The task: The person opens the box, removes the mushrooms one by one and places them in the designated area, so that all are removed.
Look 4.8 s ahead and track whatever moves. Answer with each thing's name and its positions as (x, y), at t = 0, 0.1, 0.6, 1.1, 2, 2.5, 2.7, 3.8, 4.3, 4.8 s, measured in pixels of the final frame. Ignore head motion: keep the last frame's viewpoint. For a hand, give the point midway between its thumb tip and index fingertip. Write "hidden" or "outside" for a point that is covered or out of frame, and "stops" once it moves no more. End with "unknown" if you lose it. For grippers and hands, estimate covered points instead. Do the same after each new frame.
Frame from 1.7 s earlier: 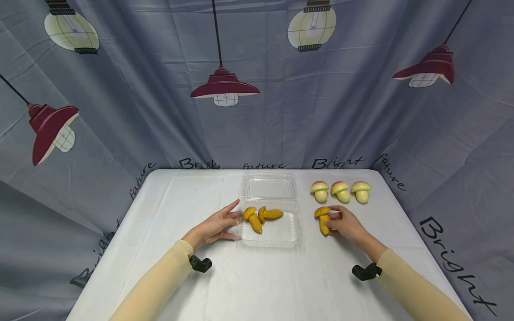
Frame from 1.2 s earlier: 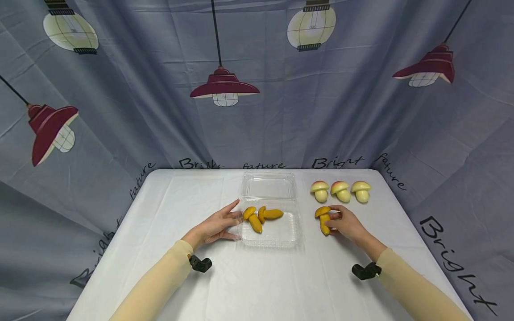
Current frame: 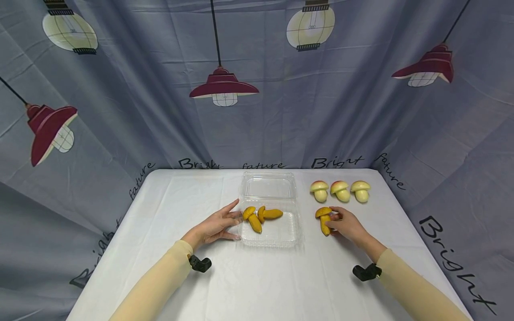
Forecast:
right hand: (334, 217) (334, 217) (336, 217) (340, 218) (347, 205) (338, 203) (334, 202) (301, 205) (289, 209) (280, 214)

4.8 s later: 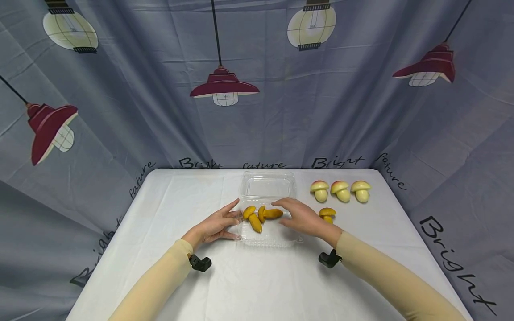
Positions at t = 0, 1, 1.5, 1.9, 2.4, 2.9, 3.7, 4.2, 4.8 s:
right hand: (280, 214) (272, 216) (270, 216) (271, 217) (272, 219) (274, 219) (271, 214) (272, 212) (275, 208)

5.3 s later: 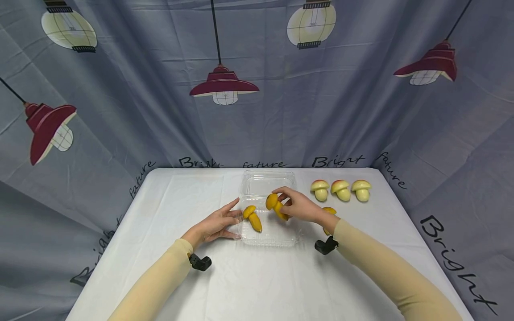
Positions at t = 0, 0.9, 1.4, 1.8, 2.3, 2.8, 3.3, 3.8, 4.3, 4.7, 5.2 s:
yellow toy mushroom: (276, 205) (298, 198) (320, 194) (337, 197) (349, 201) (351, 207) (351, 215) (349, 218) stops
right hand: (280, 202) (303, 193) (326, 190) (344, 192) (356, 197) (359, 203) (360, 211) (359, 214) stops

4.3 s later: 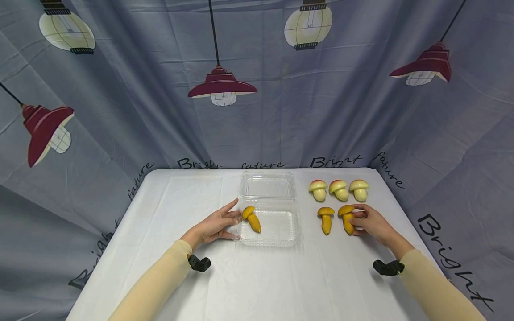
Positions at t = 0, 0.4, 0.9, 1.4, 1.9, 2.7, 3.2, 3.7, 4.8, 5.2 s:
right hand: (356, 215) (356, 215) (355, 216) (356, 216) (356, 216) (356, 216) (357, 216) (360, 217) (363, 204) (342, 198)

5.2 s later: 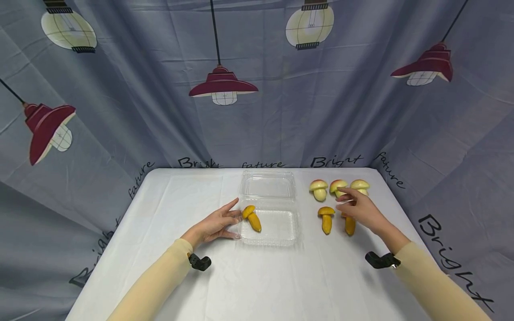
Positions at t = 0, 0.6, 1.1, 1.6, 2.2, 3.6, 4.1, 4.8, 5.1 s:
right hand: (342, 198) (312, 195) (290, 196) (274, 203) (266, 211) (258, 215) stops

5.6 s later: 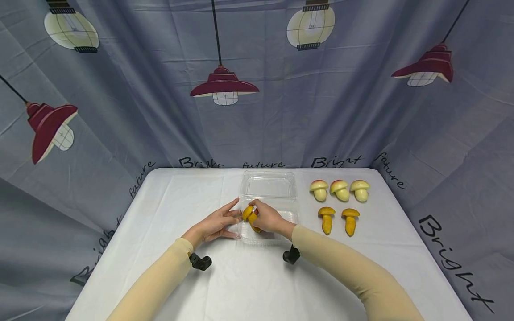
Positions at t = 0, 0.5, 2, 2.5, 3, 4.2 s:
yellow toy mushroom: (251, 218) (252, 218) (270, 203) (283, 201) (293, 200) (330, 195)
right hand: (256, 215) (256, 216) (274, 201) (289, 197) (299, 196) (337, 192)

